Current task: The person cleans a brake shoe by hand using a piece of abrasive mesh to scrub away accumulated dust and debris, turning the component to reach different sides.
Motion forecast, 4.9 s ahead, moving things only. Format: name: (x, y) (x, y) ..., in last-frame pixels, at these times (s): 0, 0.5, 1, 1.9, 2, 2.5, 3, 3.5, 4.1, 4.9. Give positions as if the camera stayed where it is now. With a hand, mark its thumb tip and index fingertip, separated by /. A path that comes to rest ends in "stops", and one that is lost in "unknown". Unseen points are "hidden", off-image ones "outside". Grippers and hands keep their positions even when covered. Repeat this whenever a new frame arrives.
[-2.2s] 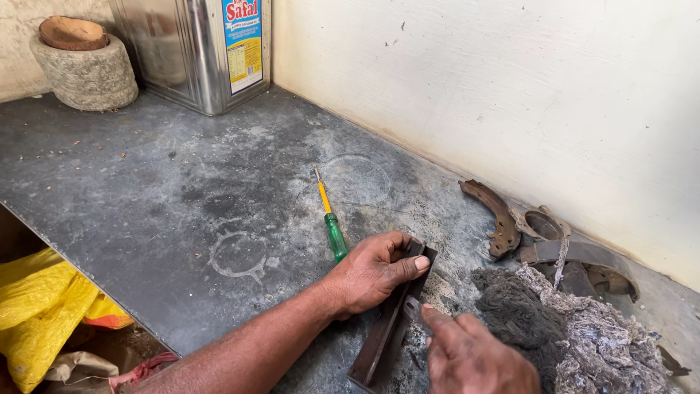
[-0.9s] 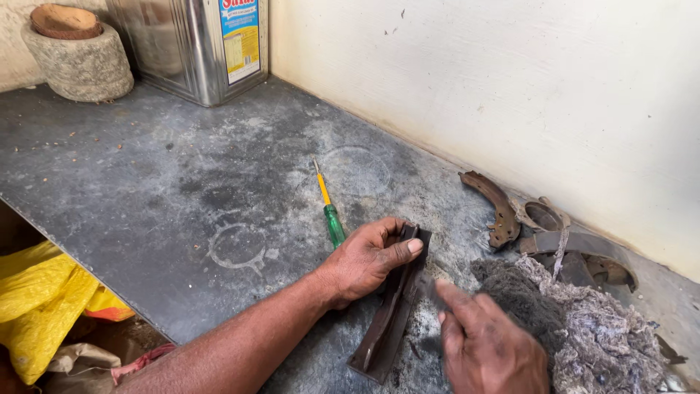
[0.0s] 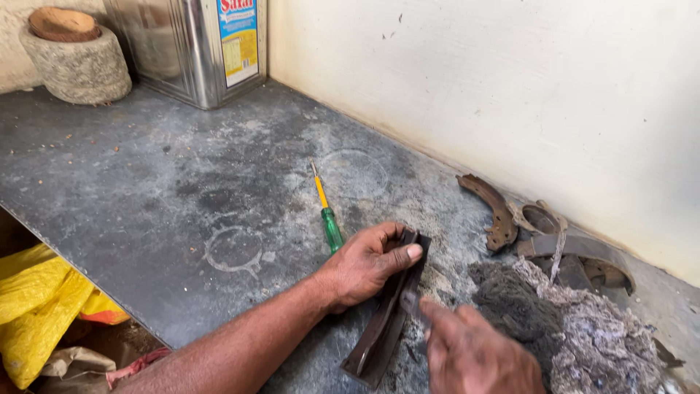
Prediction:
dark curved brake shoe: (389, 310) (392, 293) (392, 303) (389, 298) (388, 297) (382, 279) (378, 287) (382, 285) (378, 310) (385, 296)
small flat metal scraper blade: (413, 304) (429, 291) (412, 294) (405, 311) (400, 338) (425, 320) (428, 319) (421, 331) (429, 328) (439, 319)
left hand: (420, 248)/(418, 247) (405, 234)/(406, 230) (414, 242)/(410, 230) (412, 235)/(407, 224) (411, 236)/(405, 224) (384, 212)/(384, 206) (390, 214)/(389, 209) (378, 211)/(391, 212) (424, 246)/(399, 212) (393, 381)/(394, 316)
right hand: (440, 328)/(424, 296) (448, 329)/(444, 299) (428, 329)/(425, 292) (427, 342)/(421, 317) (417, 364)/(412, 334) (437, 353)/(443, 318) (436, 354)/(444, 321) (425, 338)/(428, 316) (438, 342)/(438, 317) (443, 340)/(449, 308)

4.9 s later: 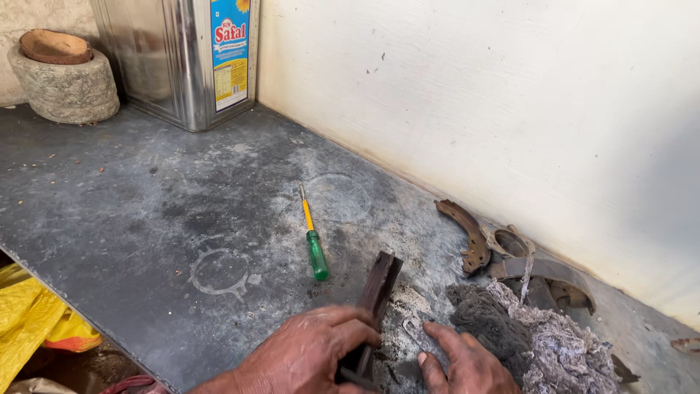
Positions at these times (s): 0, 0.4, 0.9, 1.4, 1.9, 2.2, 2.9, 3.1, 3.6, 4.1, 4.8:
dark curved brake shoe: (369, 312) (367, 304) (354, 327) (357, 320) (358, 323) (363, 320) (367, 318) (369, 315) (369, 311) (374, 310) (377, 306)
small flat metal scraper blade: (419, 335) (418, 322) (378, 338) (375, 337) (385, 332) (385, 332) (363, 337) (383, 321) (391, 320) (387, 331) (383, 321)
left hand: (376, 393)/(377, 331) (365, 312)/(371, 294) (341, 248)/(349, 291) (360, 249)/(354, 292) (360, 254)/(353, 298) (358, 252)/(354, 295) (354, 252)/(356, 292) (357, 251)/(355, 291) (371, 249)/(361, 290) (377, 246)/(363, 293) (380, 244)/(364, 290)
right hand: (423, 355)/(428, 324) (434, 345)/(431, 326) (393, 360)/(382, 342) (379, 344)/(379, 329) (405, 358)/(401, 342) (406, 361)/(404, 347) (374, 358)/(368, 344) (404, 347)/(401, 330) (410, 350)/(405, 333) (402, 348)/(397, 330) (400, 340)/(389, 319)

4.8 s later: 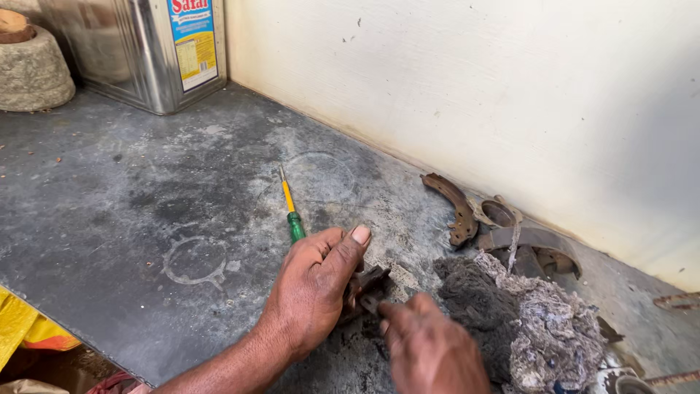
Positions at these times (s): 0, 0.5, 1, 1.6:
small flat metal scraper blade: (372, 306) (394, 299) stops
left hand: (363, 228)/(349, 277) (372, 222)/(351, 274) (381, 212)/(354, 263) (397, 213)/(365, 268)
right hand: (389, 325)/(378, 303) (407, 320)/(403, 305) (417, 325)/(410, 310) (409, 316)/(405, 308)

